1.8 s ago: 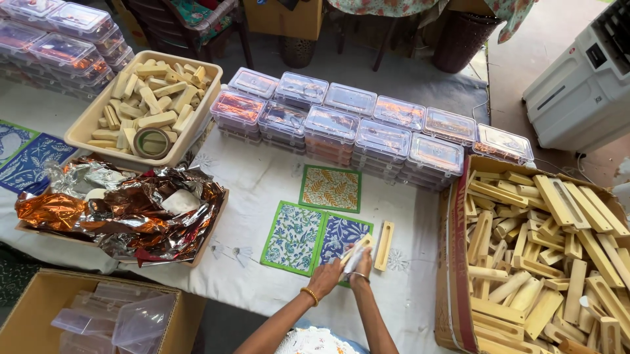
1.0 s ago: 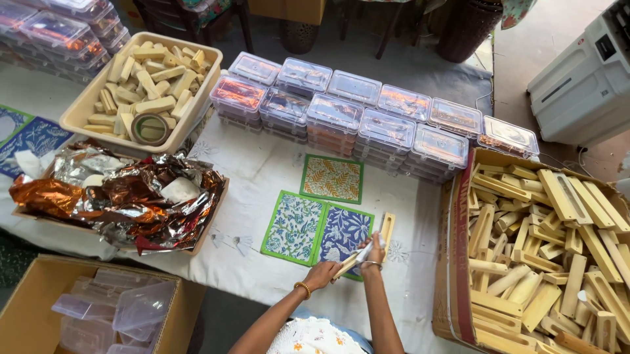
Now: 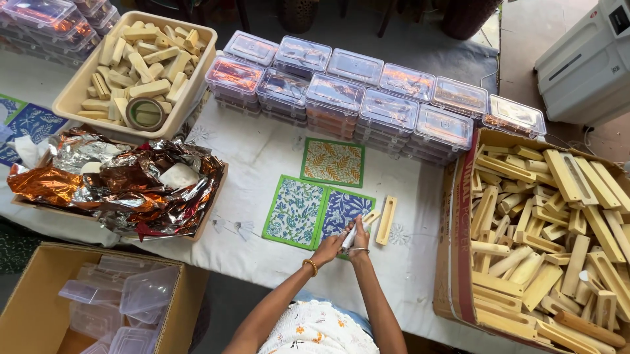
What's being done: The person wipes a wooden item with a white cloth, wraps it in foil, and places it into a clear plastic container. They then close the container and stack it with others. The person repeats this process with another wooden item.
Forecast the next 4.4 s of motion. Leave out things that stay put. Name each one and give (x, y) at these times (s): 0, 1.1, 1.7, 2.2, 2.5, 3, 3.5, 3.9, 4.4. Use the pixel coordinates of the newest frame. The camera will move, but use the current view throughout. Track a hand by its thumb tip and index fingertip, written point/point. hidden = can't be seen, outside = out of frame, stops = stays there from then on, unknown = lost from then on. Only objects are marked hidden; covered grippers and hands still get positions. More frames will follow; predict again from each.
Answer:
slotted wooden holder: (358, 227) (352, 227) (353, 213) (351, 230) (353, 230) (353, 224) (354, 225) (355, 223) (364, 204)
white cloth: (349, 237) (344, 236) (346, 224) (362, 223) (373, 222) (377, 216) (375, 228) (379, 218) (356, 206)
left hand: (345, 234)/(343, 249) (340, 230)/(335, 256) (335, 214)/(338, 237) (350, 237)/(332, 239) (342, 232)/(333, 250) (344, 225)/(331, 241) (348, 230)/(331, 237) (343, 218)/(343, 237) (348, 211)/(341, 228)
right hand: (360, 215)/(355, 221) (348, 216)/(348, 219) (350, 201)/(347, 208) (373, 201)/(374, 210) (388, 201)/(382, 208) (366, 205)/(362, 208) (371, 205)/(367, 213) (391, 199)/(378, 198) (362, 194)/(360, 194)

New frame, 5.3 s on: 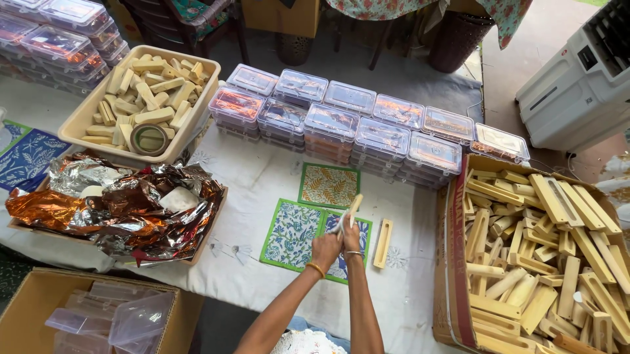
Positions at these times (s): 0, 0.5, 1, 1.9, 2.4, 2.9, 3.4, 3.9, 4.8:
slotted wooden holder: (349, 214) (348, 250) (360, 242) (346, 240) (335, 231) (343, 243) (345, 242) (344, 244) (341, 251)
white cloth: (344, 224) (355, 237) (360, 241) (346, 256) (351, 241) (363, 223) (363, 239) (367, 234) (365, 241)
left hand: (346, 232)/(335, 245) (344, 253)/(341, 274) (354, 254)/(340, 261) (351, 230)/(340, 213) (330, 217)/(319, 223) (332, 238)/(325, 256) (336, 234)/(323, 237) (333, 239)/(330, 258) (325, 250)/(326, 253)
right hand: (351, 214)/(343, 217) (366, 215)/(360, 219) (368, 217)/(368, 223) (333, 241)/(334, 242) (338, 237)/(344, 240) (373, 218)/(365, 218) (370, 224)/(363, 238) (376, 219)/(363, 229) (366, 244)/(362, 240)

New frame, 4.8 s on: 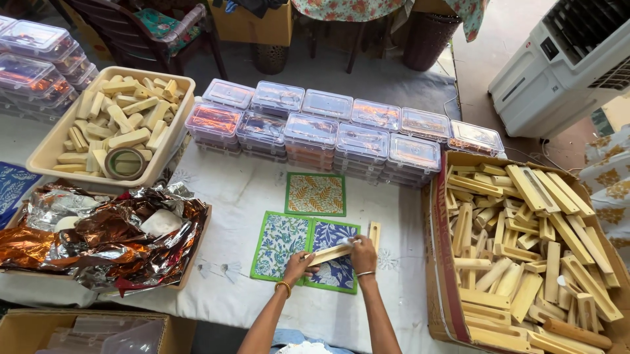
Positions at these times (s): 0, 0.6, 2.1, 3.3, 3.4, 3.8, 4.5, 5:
white cloth: (352, 241) (319, 258) (349, 249) (321, 254) (314, 257) (341, 243) (339, 242) (315, 254)
right hand: (353, 244)/(349, 240) (328, 262)/(321, 258) (341, 259)/(341, 255) (322, 262)/(317, 252) (318, 264)/(311, 251) (341, 248)/(340, 235) (337, 248)/(334, 232) (320, 259)/(313, 240)

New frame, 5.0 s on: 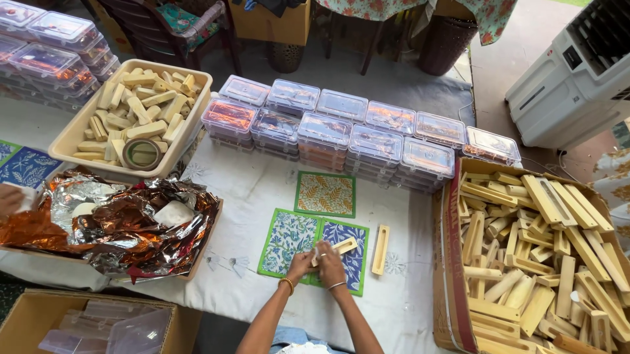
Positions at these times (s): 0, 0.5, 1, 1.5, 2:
slotted wooden holder: (335, 252) (335, 250) (337, 255) (341, 234) (348, 235)
white cloth: (319, 254) (328, 245) (354, 241) (362, 251) (354, 255)
left hand: (313, 247)/(318, 257) (314, 250)/(322, 253) (330, 269)/(326, 257) (332, 251)/(334, 257) (338, 255)/(342, 264)
right hand: (324, 259)/(318, 240) (325, 250)/(332, 235) (350, 242)/(353, 230) (385, 247)/(362, 237) (370, 253)/(359, 244)

